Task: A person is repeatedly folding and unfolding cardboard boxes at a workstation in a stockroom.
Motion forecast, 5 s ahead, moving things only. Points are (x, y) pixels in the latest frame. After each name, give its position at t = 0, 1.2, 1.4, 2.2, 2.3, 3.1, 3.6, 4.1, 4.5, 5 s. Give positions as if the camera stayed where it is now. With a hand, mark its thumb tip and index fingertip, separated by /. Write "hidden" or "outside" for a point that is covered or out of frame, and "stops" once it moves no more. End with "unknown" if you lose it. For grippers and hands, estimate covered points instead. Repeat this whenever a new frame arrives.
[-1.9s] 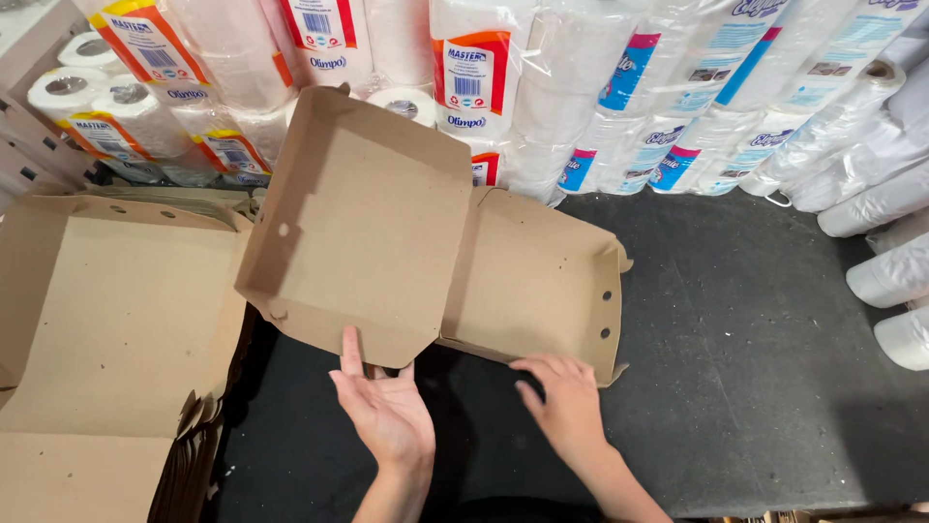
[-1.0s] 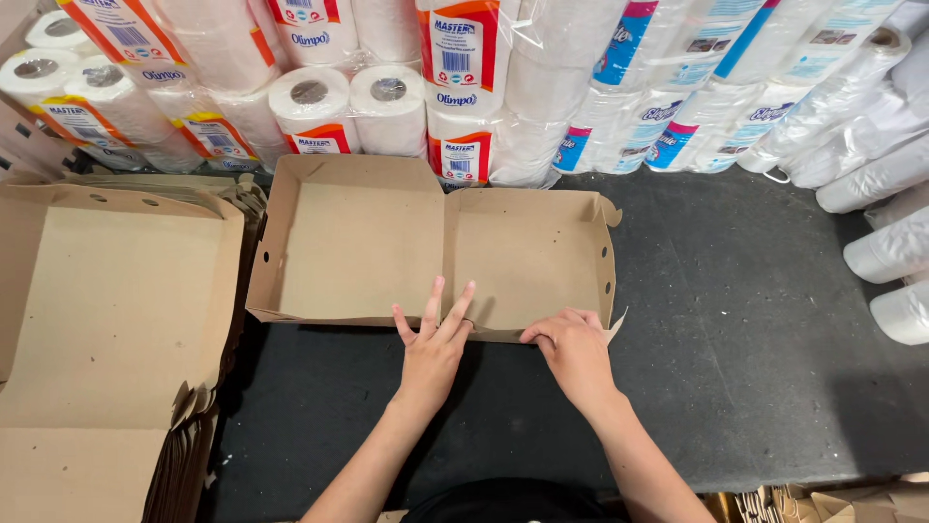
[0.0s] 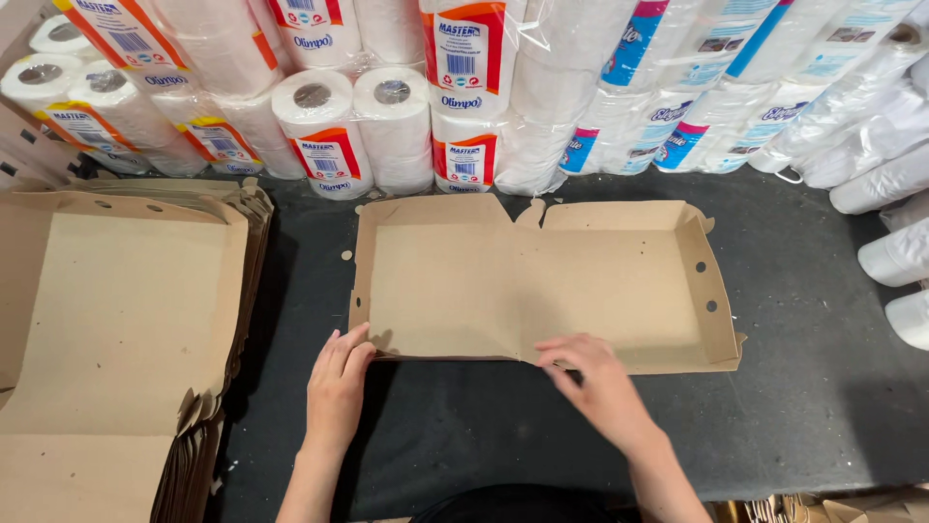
brown cardboard pizza box: (525, 288) (519, 297) (524, 294) (416, 342) (345, 375) outside (30, 498) (61, 457) (254, 299) (254, 299)
left hand: (367, 357)/(372, 353) (323, 355)/(336, 364) (339, 337)/(347, 329) outside/(158, 487) outside outside outside outside outside (514, 381)/(527, 368)
right hand: (550, 372)/(542, 367) (477, 452)/(462, 410) (539, 417)/(538, 372) (641, 333)/(642, 315) (587, 321)/(586, 301) (209, 313)/(191, 280) (135, 410)/(102, 372) (150, 399)/(115, 355) (356, 379)/(332, 343) (711, 500)/(708, 469)

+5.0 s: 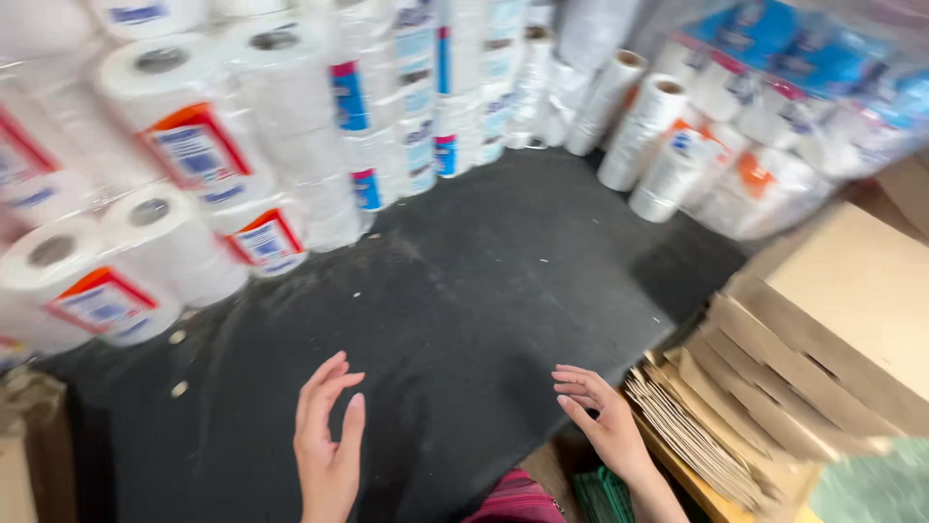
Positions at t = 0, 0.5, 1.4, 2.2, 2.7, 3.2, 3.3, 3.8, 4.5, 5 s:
stack of closed cardboard pizza boxes: (835, 327) (835, 327) (839, 357) (809, 220) (556, 171) (542, 173) (543, 168) (535, 159) stops
brown cardboard pizza box with white sticker: hidden hidden hidden (816, 354) (816, 354) (816, 354) (816, 354) (776, 350) (780, 331) (789, 329)
left hand: (354, 399)/(361, 382) (663, 289)/(677, 295) (758, 289)/(773, 312) (658, 230)/(669, 246) (466, 219)/(458, 238) (478, 241)/(461, 258) (476, 249)/(456, 263) (405, 353)/(389, 342) (378, 376)/(360, 364) (345, 398)/(326, 390)
right hand: (562, 399)/(553, 378) (928, 517)/(917, 507) (902, 465)/(885, 458) (855, 339)/(842, 334) (638, 212)/(633, 210) (634, 180)/(632, 179) (661, 201)/(661, 196) (781, 426)/(824, 465) (744, 380)/(743, 408) (795, 380)/(795, 402)

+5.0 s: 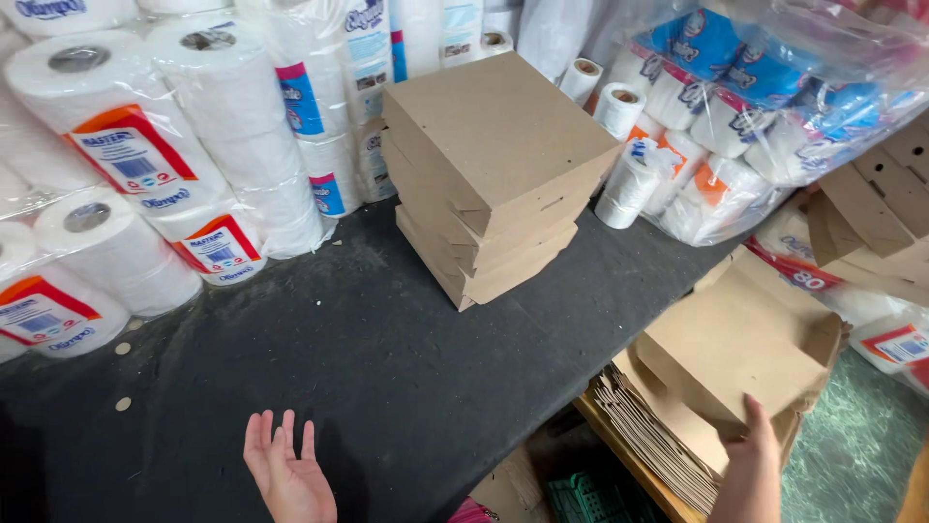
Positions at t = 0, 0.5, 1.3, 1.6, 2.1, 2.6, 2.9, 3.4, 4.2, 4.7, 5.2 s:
brown cardboard pizza box with white sticker: (729, 349) (565, 379) (214, 443) (234, 405) (227, 360) (235, 360) (231, 357) (197, 352) (202, 360) (171, 321) (209, 320)
left hand: (273, 428)/(256, 418) (303, 448)/(270, 393) outside (175, 505)/(164, 482) (123, 368)/(96, 346) (273, 438)/(291, 407) (260, 430)/(266, 404) (251, 415)/(270, 415) (287, 411)/(291, 410) (285, 431)/(290, 438) (294, 451)/(312, 442)

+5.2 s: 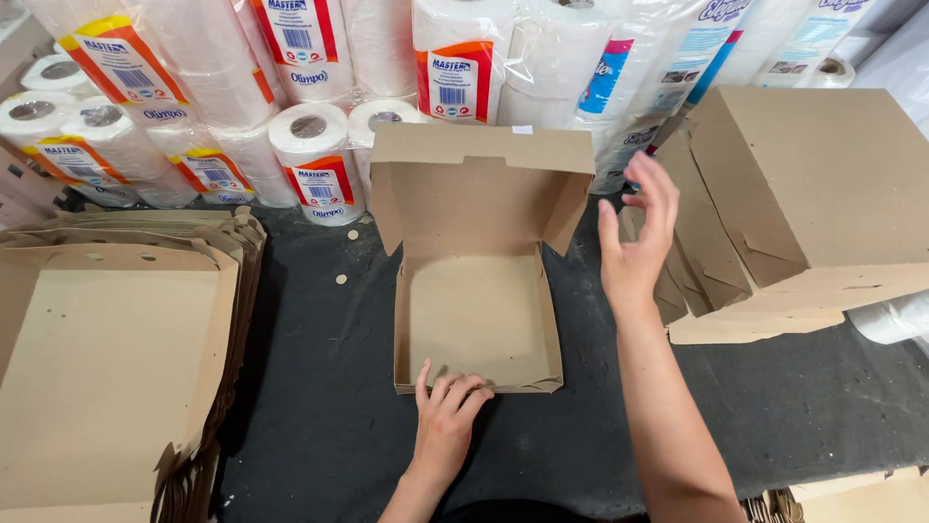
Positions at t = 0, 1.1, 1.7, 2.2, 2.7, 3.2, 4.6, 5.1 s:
left hand: (469, 394)/(489, 395) (497, 405)/(499, 401) (414, 251)/(394, 224) (414, 237)/(414, 234) (408, 329)/(378, 292) (510, 439)/(517, 399) (440, 421)/(439, 410) (413, 406)/(414, 401)
right hand: (601, 197)/(625, 164) (541, 215)/(558, 169) (536, 270)/(585, 223) (537, 228)/(539, 229) (599, 323)/(612, 299) (549, 402)/(549, 395) (557, 387)/(553, 372) (554, 378)/(545, 352)

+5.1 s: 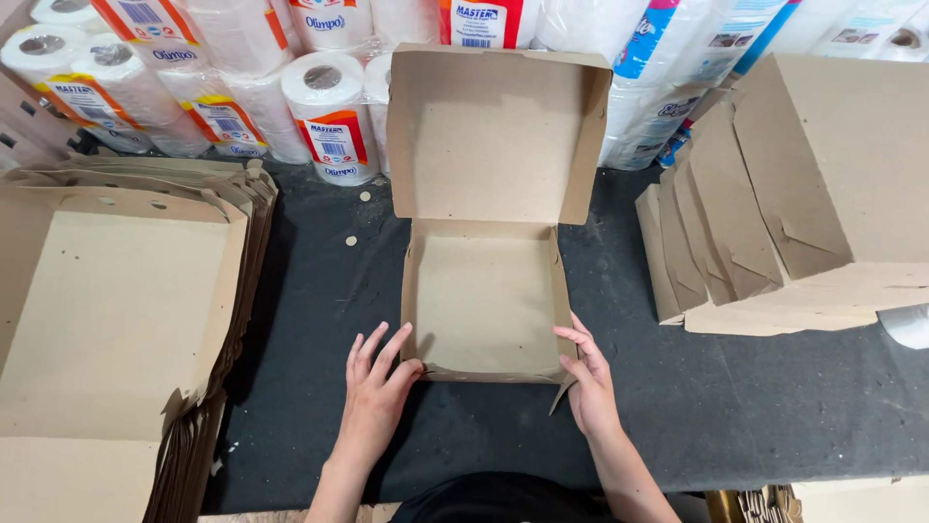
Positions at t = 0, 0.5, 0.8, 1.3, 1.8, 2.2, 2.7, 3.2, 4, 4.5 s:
brown cardboard pizza box with white sticker: (485, 224) (487, 224) (485, 226) (491, 235) (497, 274) (504, 261) (499, 260) (499, 259) (503, 260) (442, 272)
left hand: (417, 375)/(419, 370) (388, 381)/(400, 381) (408, 394)/(411, 387) (438, 406)/(450, 400) (434, 398)/(453, 371) (430, 361)/(447, 366) (460, 346)/(470, 331) (461, 349)/(470, 326) (435, 336)/(439, 326) (374, 352)/(369, 349)
right hand: (562, 358)/(556, 331) (566, 362)/(556, 329) (571, 295)/(581, 264) (583, 195)/(576, 192) (616, 304)/(608, 289) (584, 334)/(582, 314) (497, 358)/(487, 338) (490, 334)/(478, 330) (546, 362)/(546, 326) (528, 351)/(525, 346)

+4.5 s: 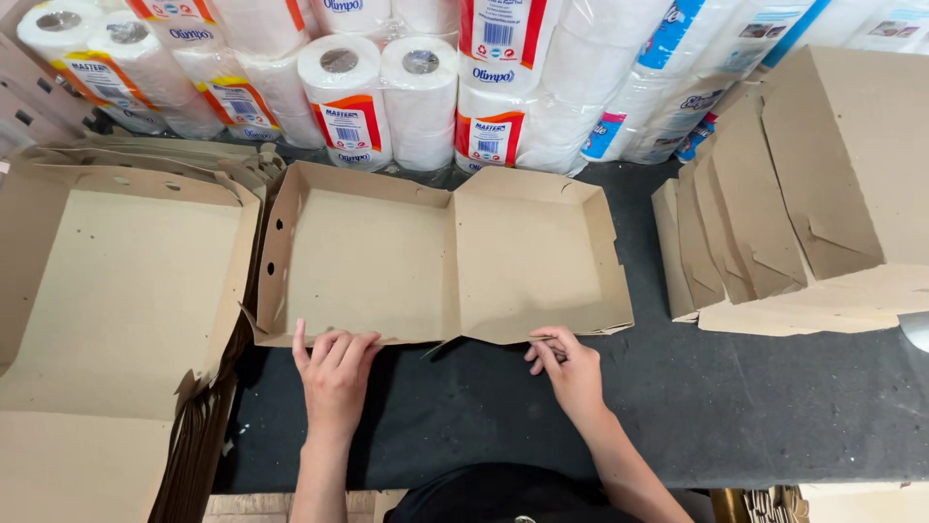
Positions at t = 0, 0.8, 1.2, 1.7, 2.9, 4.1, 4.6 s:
brown cardboard pizza box with white sticker: (451, 261) (442, 270) (441, 269) (444, 265) (413, 138) (276, 243) (428, 238)
left hand: (382, 341)/(377, 337) (506, 328)/(510, 317) (506, 327)/(509, 317) (522, 207)/(527, 178) outside (142, 416)/(134, 399) (344, 354)/(296, 354)
right hand: (536, 343)/(533, 338) (600, 327)/(596, 323) (623, 326)/(599, 332) (671, 339)/(641, 328) (674, 338)/(645, 338) (437, 377)/(419, 368) (551, 345)/(545, 337)

